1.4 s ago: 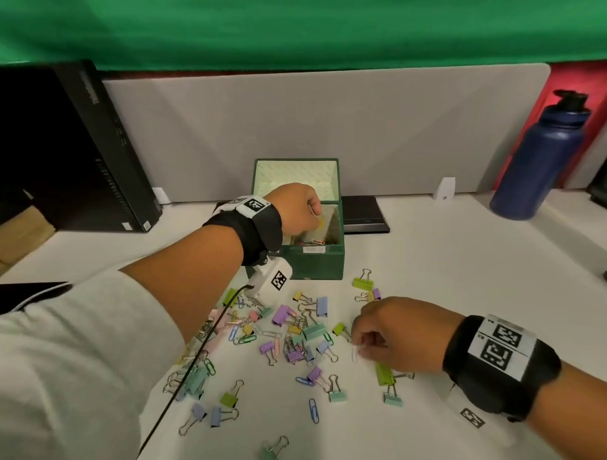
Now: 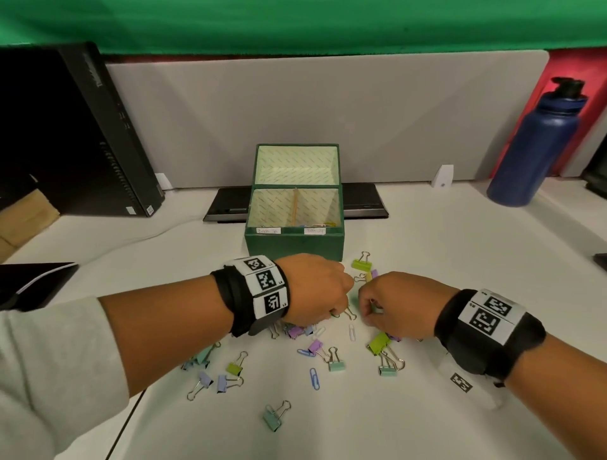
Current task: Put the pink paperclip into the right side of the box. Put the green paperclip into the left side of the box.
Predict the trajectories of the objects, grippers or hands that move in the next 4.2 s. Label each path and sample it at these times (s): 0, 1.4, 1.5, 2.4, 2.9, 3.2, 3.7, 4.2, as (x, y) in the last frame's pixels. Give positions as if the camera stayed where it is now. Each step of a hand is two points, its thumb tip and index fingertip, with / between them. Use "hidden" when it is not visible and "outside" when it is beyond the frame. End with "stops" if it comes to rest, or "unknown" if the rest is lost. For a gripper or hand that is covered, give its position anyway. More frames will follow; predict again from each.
pink paperclip: (352, 332) hidden hidden (386, 256) hidden hidden hidden hidden
green paperclip: (328, 308) (328, 308) (328, 308) (328, 308) (328, 308) (338, 293) (356, 265) hidden
left hand: (334, 311)/(335, 314) (320, 328)/(311, 327) (319, 329)/(308, 329) (308, 329)/(321, 320) (309, 357)/(326, 352) (301, 358)/(321, 344) (304, 359)/(331, 349) (258, 294)/(274, 304)
right hand: (365, 316)/(369, 322) (348, 317)/(351, 315) (343, 321)/(349, 319) (382, 256)/(381, 253) (333, 288)/(333, 289) (324, 301)/(331, 295) (364, 254)/(354, 252) (311, 377)/(295, 373)

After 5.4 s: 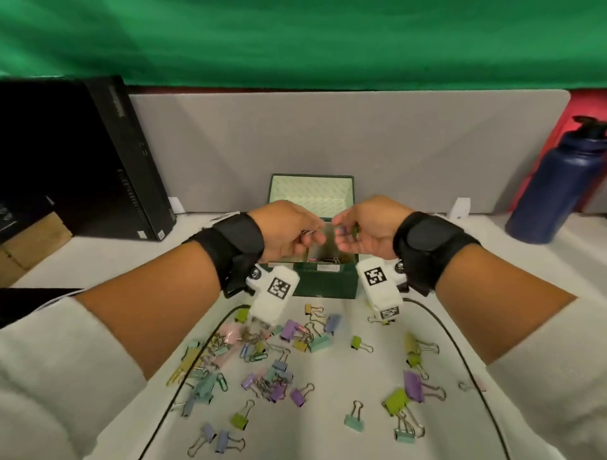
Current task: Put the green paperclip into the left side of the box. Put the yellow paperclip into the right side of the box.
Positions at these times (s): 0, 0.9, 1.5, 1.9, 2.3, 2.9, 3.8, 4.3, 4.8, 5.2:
left hand: (318, 225)/(324, 232) (205, 380)/(232, 342) (205, 339)/(220, 313) (251, 355)/(237, 352) (237, 340)/(229, 342) (206, 324)/(183, 329) (235, 363)/(226, 361) (141, 341)/(165, 339) (171, 373)/(155, 370) (169, 369)/(160, 373)
right hand: (344, 225)/(333, 224) (323, 314)/(312, 321) (288, 334)/(282, 331) (278, 340)/(268, 342) (271, 325)/(281, 325) (285, 352)/(286, 351) (261, 354)/(269, 352) (278, 348)/(288, 345) (290, 330)/(286, 339) (290, 349)/(291, 352)

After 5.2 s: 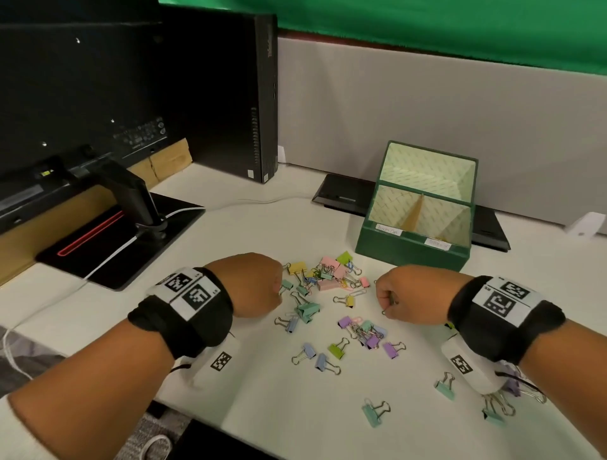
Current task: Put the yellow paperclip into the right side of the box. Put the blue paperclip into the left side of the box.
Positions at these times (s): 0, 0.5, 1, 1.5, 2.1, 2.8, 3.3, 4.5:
left hand: (279, 290)/(272, 291) (288, 284)/(291, 288) (299, 311)/(293, 306) (293, 303)/(285, 306) (350, 329)/(359, 333) (362, 329)/(349, 322) (369, 293)/(359, 295) (301, 277)/(306, 254)
right hand: (387, 308)/(387, 310) (376, 264)/(365, 272) (362, 314)/(365, 312) (368, 307)/(376, 310) (374, 345)/(375, 322) (371, 330)/(367, 324) (428, 257)/(436, 260) (394, 293)/(386, 287)

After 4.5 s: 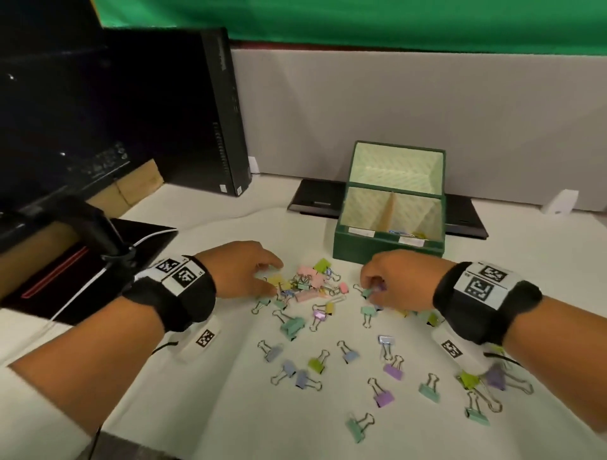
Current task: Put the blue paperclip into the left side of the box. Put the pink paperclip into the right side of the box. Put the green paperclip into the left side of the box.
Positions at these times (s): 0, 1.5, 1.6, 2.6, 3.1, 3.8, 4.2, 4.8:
left hand: (277, 290)/(282, 266) (292, 294)/(295, 297) (291, 294)/(291, 298) (299, 301)/(287, 290) (287, 309)/(268, 296) (291, 298)/(268, 296) (286, 302)/(282, 305) (299, 293)/(317, 295)
right hand: (371, 297)/(364, 290) (345, 278)/(331, 277) (354, 278)/(342, 277) (320, 291)/(320, 290) (318, 299)/(328, 282) (353, 247)/(355, 244) (344, 267)/(359, 265) (337, 310)/(348, 305)

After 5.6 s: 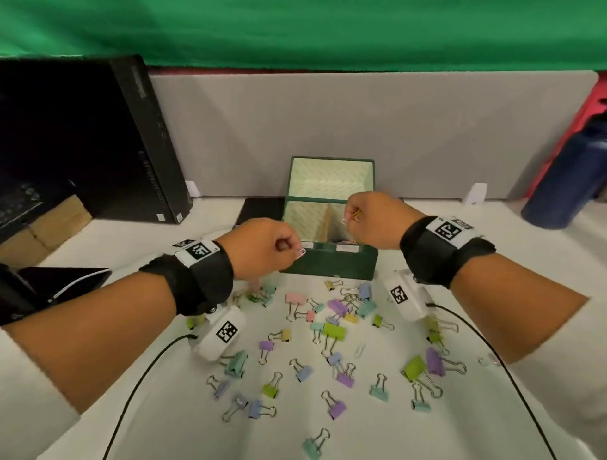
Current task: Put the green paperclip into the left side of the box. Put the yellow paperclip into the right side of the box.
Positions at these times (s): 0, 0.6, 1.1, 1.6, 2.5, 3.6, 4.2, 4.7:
left hand: (299, 255)/(297, 258) (351, 316)/(345, 295) (333, 284)/(309, 279) (330, 305)/(322, 307) (325, 314)/(320, 311) (355, 232)/(355, 236) (214, 274)/(226, 271) (200, 309)/(191, 307)
right hand: (351, 222)/(347, 225) (384, 316)/(364, 303) (381, 334)/(360, 328) (379, 346)/(381, 349) (386, 293)/(381, 295) (407, 287)/(406, 289) (384, 296)/(373, 303) (323, 227)/(317, 223)

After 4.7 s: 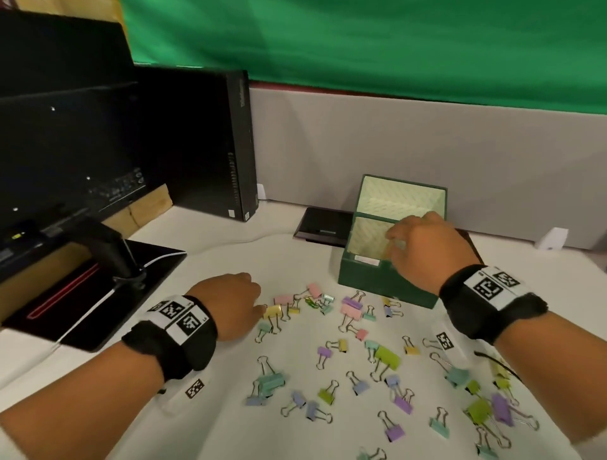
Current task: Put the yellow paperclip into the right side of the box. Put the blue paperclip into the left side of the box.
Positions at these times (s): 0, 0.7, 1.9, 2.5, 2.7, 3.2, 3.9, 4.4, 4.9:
green paperclip: (312, 303) (312, 303) (312, 303) (312, 303) (311, 303) (325, 312) (339, 316) stops
left hand: (264, 304)/(254, 301) (264, 312)/(259, 310) (381, 235)/(385, 229) (295, 289)/(292, 289) (307, 309)/(309, 301) (312, 302)/(319, 300) (320, 306)/(321, 308) (326, 313)/(322, 310) (333, 322)/(325, 309)
right hand: (394, 246)/(387, 241) (327, 305)/(314, 296) (522, 352)/(510, 339) (478, 332)/(466, 327) (471, 337)/(465, 333) (494, 323)/(485, 331) (466, 350)/(463, 349) (487, 308)/(492, 327) (418, 257)/(427, 282)

